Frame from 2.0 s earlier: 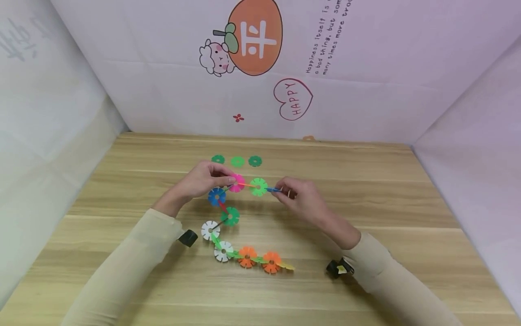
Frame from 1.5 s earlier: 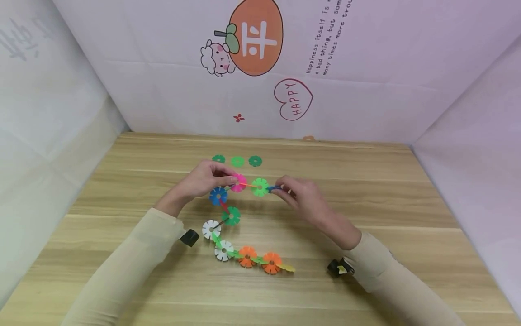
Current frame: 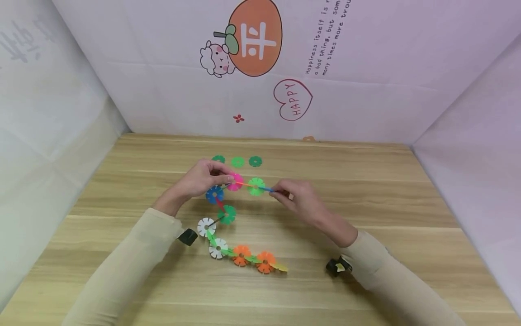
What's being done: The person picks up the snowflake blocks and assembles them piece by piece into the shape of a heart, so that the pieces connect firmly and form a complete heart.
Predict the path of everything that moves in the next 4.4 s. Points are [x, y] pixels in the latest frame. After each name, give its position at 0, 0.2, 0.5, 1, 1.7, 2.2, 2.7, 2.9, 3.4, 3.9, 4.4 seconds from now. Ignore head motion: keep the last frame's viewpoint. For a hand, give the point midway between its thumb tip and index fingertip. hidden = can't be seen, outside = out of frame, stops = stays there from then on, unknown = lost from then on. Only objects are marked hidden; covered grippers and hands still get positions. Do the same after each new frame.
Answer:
multicolored snowflake block chain: [226, 214] [224, 216] [217, 217] [214, 220] [221, 217] stops
blue snowflake block: [267, 189] [264, 188] [252, 185] [248, 186] [259, 187] [266, 191] [268, 193] stops
dark green snowflake block: [256, 161] [256, 161] [256, 161] [253, 161] [268, 174] [283, 194] [283, 200] [282, 200] stops
left hand: [238, 179] [234, 180] [221, 182] [216, 184] [229, 180] [236, 178] [234, 173] [234, 175] [235, 179] stops
right hand: [276, 196] [276, 192] [275, 174] [261, 160] [278, 176] [294, 196] [294, 202] [294, 201] [291, 200] stops

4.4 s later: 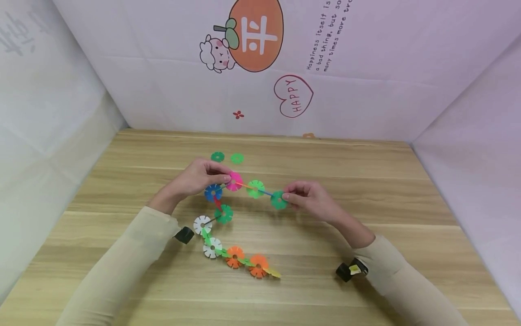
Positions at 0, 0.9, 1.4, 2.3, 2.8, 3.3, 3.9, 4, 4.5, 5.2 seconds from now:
multicolored snowflake block chain: [223, 214] [221, 210] [217, 208] [218, 206] [212, 199] [219, 195] [291, 162] [296, 162] [303, 162] [288, 161]
blue snowflake block: [267, 194] [263, 189] [264, 201] [265, 198] [260, 203] [263, 211] [317, 197] [320, 198] [328, 199] [312, 196]
dark green snowflake block: [279, 200] [274, 196] [273, 209] [274, 206] [268, 211] [268, 220] [313, 206] [317, 207] [326, 208] [309, 205]
light green snowflake block: [237, 158] [237, 158] [237, 158] [237, 158] [237, 158] [237, 158] [237, 158] [237, 158] [241, 157] [248, 169]
left hand: [237, 177] [233, 174] [240, 176] [241, 173] [243, 172] [250, 164] [217, 171] [221, 169] [242, 158] [251, 177]
right hand: [289, 197] [282, 194] [281, 209] [281, 206] [276, 210] [276, 221] [321, 209] [326, 210] [335, 211] [316, 208]

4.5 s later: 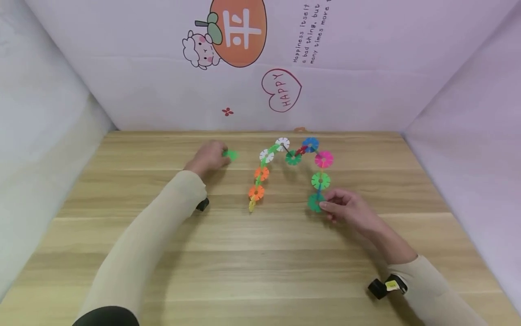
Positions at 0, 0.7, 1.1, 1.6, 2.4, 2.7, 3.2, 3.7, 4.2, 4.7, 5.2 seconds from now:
multicolored snowflake block chain: [293, 158] [277, 157] [271, 149] [276, 153] [276, 153] [276, 152] [292, 151] [303, 150] [303, 149] [289, 138] [293, 121]
blue snowflake block: [319, 193] [302, 191] [287, 184] [284, 184] [283, 185] [285, 182] [311, 184] [330, 181] [327, 182] [306, 176] [303, 167]
dark green snowflake block: [317, 203] [299, 200] [281, 194] [277, 193] [276, 192] [277, 191] [306, 192] [326, 191] [323, 191] [300, 185] [295, 175]
light green snowflake block: [231, 155] [236, 167] [263, 205] [269, 200] [272, 197] [274, 197] [303, 204] [327, 203] [321, 203] [294, 194] [287, 185]
dark green snowflake block: [207, 154] [207, 154] [207, 154] [207, 154] [207, 154] [207, 154] [207, 154] [208, 155] [214, 157] [259, 190] [270, 194]
left hand: [233, 156] [240, 175] [264, 212] [270, 208] [271, 207] [275, 209] [216, 161] [211, 155] [218, 158] [263, 195] [275, 200]
right hand: [326, 205] [307, 203] [290, 198] [287, 196] [282, 197] [284, 197] [313, 199] [337, 196] [332, 198] [306, 190] [300, 181]

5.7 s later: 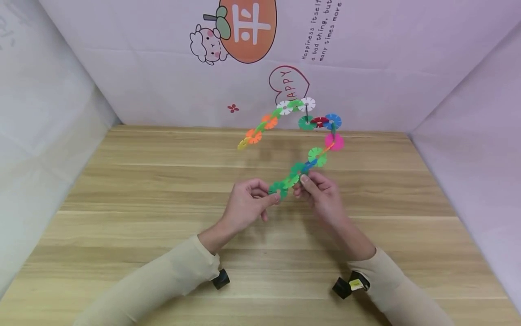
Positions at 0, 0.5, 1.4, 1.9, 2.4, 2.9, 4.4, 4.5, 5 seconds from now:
multicolored snowflake block chain: [307, 123] [305, 124] [295, 121] [290, 129] [289, 124] [293, 118] [280, 115] [280, 114] [286, 112]
blue snowflake block: [309, 166] [309, 167] [316, 165] [311, 170] [309, 167] [312, 164] [296, 158] stops
dark green snowflake block: [299, 173] [299, 175] [309, 175] [304, 181] [302, 178] [307, 175] [289, 170] stops
light green snowflake block: [291, 181] [290, 185] [305, 189] [301, 193] [299, 190] [302, 186] [282, 182] stops
dark green snowflake block: [278, 190] [280, 192] [299, 199] [296, 205] [294, 201] [296, 196] [272, 193] [271, 192] [272, 189]
left hand: [283, 197] [285, 199] [246, 168] [252, 179] [258, 179] [259, 176] [268, 174] [268, 172] [268, 169]
right hand: [305, 179] [304, 183] [316, 181] [312, 187] [308, 182] [306, 199] [282, 196] [281, 196] [281, 192]

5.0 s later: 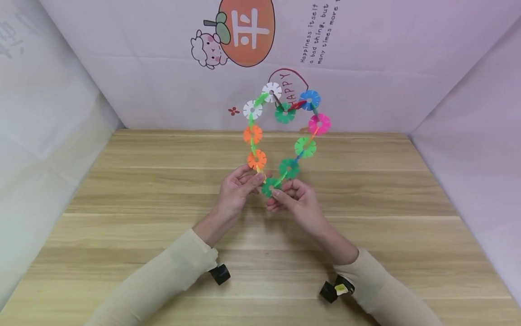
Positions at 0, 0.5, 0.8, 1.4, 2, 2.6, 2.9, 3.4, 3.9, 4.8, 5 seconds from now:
multicolored snowflake block chain: [285, 113] [283, 111] [282, 107] [281, 107] [281, 106] [274, 112] [266, 114] [263, 115] [266, 124] [265, 142] [265, 145]
blue snowflake block: [298, 158] [296, 156] [296, 153] [295, 153] [295, 150] [294, 151] [290, 152] [286, 152] [287, 160] [284, 172] [283, 176]
dark green snowflake block: [289, 168] [287, 166] [287, 163] [286, 163] [287, 160] [288, 162] [284, 163] [281, 163] [280, 171] [279, 181] [278, 183]
light green snowflake block: [282, 180] [279, 176] [278, 174] [278, 174] [279, 171] [281, 174] [279, 175] [276, 174] [275, 182] [274, 191] [272, 194]
dark green snowflake block: [271, 187] [269, 184] [269, 182] [268, 181] [269, 179] [272, 182] [270, 183] [268, 184] [266, 190] [267, 200] [265, 202]
left hand: [268, 170] [266, 168] [265, 165] [266, 165] [264, 165] [254, 165] [252, 168] [249, 166] [249, 172] [250, 182] [249, 184]
right hand: [281, 192] [277, 188] [278, 187] [276, 186] [279, 184] [282, 187] [279, 188] [283, 185] [294, 171] [292, 182] [291, 185]

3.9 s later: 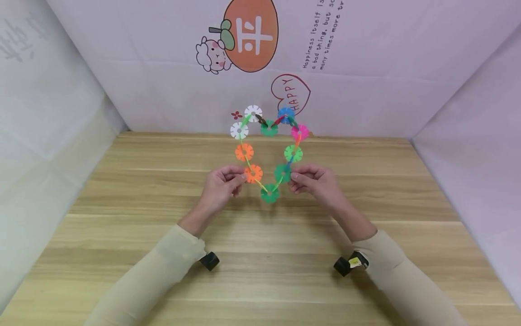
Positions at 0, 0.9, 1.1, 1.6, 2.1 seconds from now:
multicolored snowflake block chain: [269, 129] [268, 145] [268, 148] [267, 155] [267, 163]
blue snowflake block: [290, 164] [286, 175] [286, 178] [285, 181] [285, 189]
dark green snowflake block: [283, 174] [281, 183] [281, 186] [280, 189] [280, 195]
light green snowflake block: [278, 185] [277, 193] [275, 196] [275, 198] [276, 204]
dark green snowflake block: [269, 193] [270, 202] [268, 204] [269, 207] [270, 213]
left hand: [252, 175] [254, 184] [253, 186] [253, 191] [254, 197]
right hand: [296, 175] [294, 185] [293, 188] [292, 191] [292, 197]

